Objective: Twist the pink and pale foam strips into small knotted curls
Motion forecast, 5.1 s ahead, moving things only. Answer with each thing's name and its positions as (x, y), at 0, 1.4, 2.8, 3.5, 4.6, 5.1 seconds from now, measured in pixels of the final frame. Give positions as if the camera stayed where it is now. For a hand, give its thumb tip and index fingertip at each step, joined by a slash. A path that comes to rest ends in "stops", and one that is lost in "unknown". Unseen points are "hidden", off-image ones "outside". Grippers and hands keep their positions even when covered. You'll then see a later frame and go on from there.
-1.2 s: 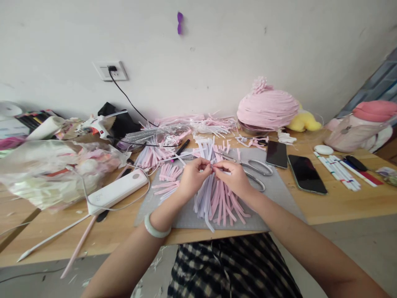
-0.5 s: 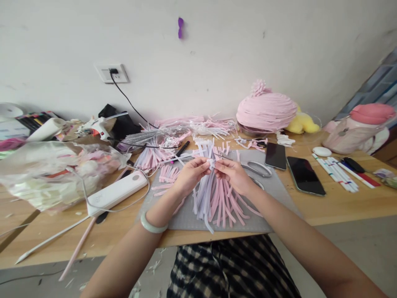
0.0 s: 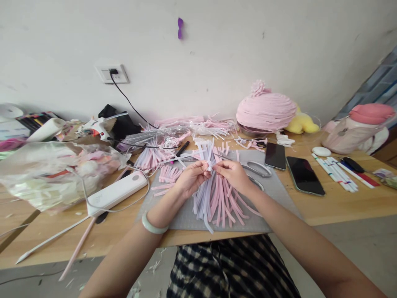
left hand: (211, 167)/(209, 167) (214, 168)/(214, 163) (211, 167)/(209, 168) (208, 161)/(208, 163) (210, 169)/(215, 157) (210, 166)/(211, 178)

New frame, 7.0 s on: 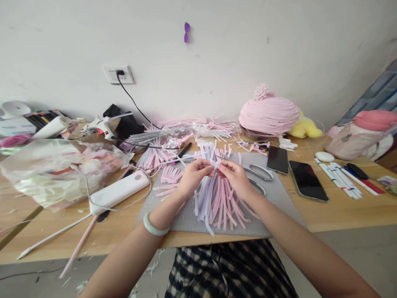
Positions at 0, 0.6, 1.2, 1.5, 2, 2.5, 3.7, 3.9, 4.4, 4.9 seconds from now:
left hand: (216, 167)/(213, 167) (215, 178)/(210, 184) (215, 170)/(212, 177) (213, 170)/(210, 177) (213, 167)/(212, 173) (217, 171)/(214, 172) (214, 167)/(212, 168) (217, 169)/(215, 171) (214, 165)/(211, 167) (215, 166)/(212, 169)
right hand: (218, 165)/(217, 168) (216, 174)/(220, 181) (217, 168)/(218, 169) (217, 172)/(216, 173) (218, 171)/(217, 172) (217, 170)/(217, 171) (215, 170)/(217, 167) (218, 167)/(217, 166) (218, 166)/(217, 166) (216, 170)/(219, 173)

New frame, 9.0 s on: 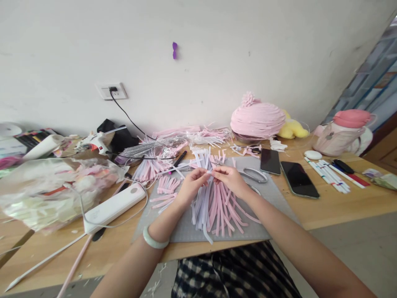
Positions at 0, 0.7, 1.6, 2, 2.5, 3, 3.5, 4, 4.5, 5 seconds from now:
left hand: (210, 174)/(209, 175) (209, 172)/(211, 174) (209, 172)/(206, 175) (211, 176)/(208, 178) (209, 172)/(207, 176) (209, 174)/(211, 175) (214, 181)/(214, 171) (206, 170)/(208, 168) (208, 173)/(206, 172) (205, 174)/(205, 169)
right hand: (211, 173)/(211, 176) (218, 174)/(208, 175) (210, 175)/(210, 175) (212, 174)/(211, 177) (211, 173)/(211, 176) (215, 175)/(208, 178) (212, 179)/(213, 187) (210, 176)/(213, 185) (210, 175)/(212, 184) (208, 177)/(207, 185)

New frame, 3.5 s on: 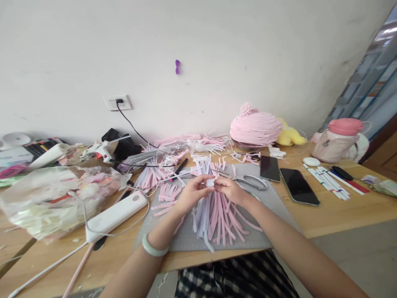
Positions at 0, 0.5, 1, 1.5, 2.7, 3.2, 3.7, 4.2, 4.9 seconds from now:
left hand: (215, 188)/(214, 178) (206, 177)/(208, 175) (208, 180)/(207, 179) (206, 181)/(206, 176) (210, 189)/(209, 182) (208, 180)/(206, 176) (211, 184)/(208, 178) (207, 183)/(205, 178) (206, 179)/(205, 176)
right hand: (213, 186)/(213, 194) (211, 183)/(213, 192) (210, 182)/(212, 191) (209, 184)/(208, 192) (210, 194)/(211, 192) (213, 176)/(208, 186) (208, 191)/(213, 194) (212, 187)/(209, 196) (210, 182)/(211, 187)

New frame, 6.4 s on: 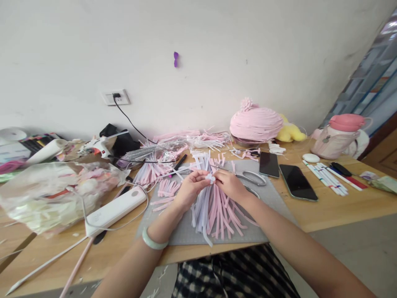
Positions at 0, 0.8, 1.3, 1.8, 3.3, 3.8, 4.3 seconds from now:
long pale foam strips: hidden hidden (199, 168) (199, 176) (190, 163) (190, 169) (192, 170)
left hand: (212, 181)/(209, 174) (204, 186)/(201, 190) (205, 179)/(202, 186) (207, 178)/(208, 188) (191, 163)/(197, 163) (192, 165)/(195, 169) (194, 167)/(197, 171)
right hand: (213, 179)/(210, 182) (245, 154)/(241, 154) (207, 172)/(202, 173) (208, 177)/(205, 179) (202, 176)/(202, 180) (256, 157)/(269, 156) (254, 156)/(265, 153)

